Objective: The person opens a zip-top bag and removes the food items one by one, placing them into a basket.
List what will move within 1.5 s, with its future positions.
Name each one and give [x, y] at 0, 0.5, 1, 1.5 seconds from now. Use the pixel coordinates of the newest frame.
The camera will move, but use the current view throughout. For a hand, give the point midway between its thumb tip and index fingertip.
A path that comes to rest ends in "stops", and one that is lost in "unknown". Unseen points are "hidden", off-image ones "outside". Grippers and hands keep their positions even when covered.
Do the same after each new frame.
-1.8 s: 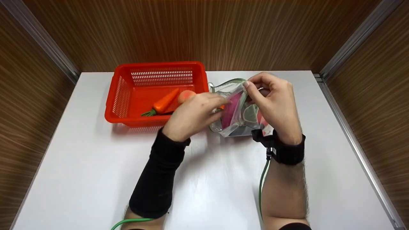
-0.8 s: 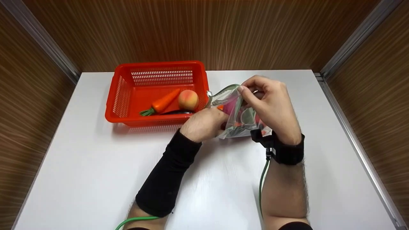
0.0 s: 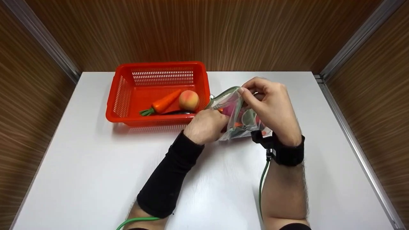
left hand: [230, 126] [230, 121] [229, 115] unknown
right hand: [242, 90] [247, 87] [250, 86] unknown

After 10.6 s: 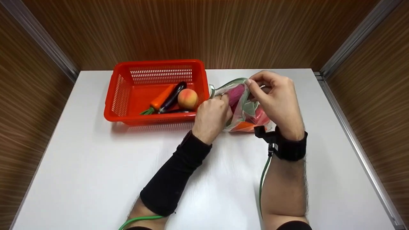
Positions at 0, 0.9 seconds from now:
purple sweet potato: [233, 98] [230, 89]
left hand: [229, 103] [226, 90]

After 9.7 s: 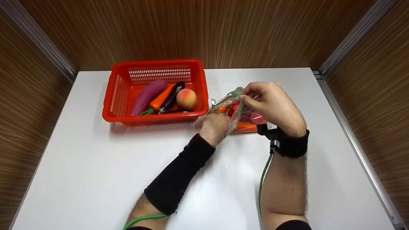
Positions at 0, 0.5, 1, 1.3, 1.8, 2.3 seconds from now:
clear zip-top bag: [240, 112] [243, 113] [251, 117] [251, 115] [253, 113] hidden
orange carrot with green top: [243, 127] [248, 128] [258, 133] [255, 131] [246, 123] hidden
left hand: [226, 124] [241, 119] [251, 123] [245, 122] [240, 118] unknown
right hand: [242, 98] [247, 97] [255, 95] [258, 90] [263, 87] unknown

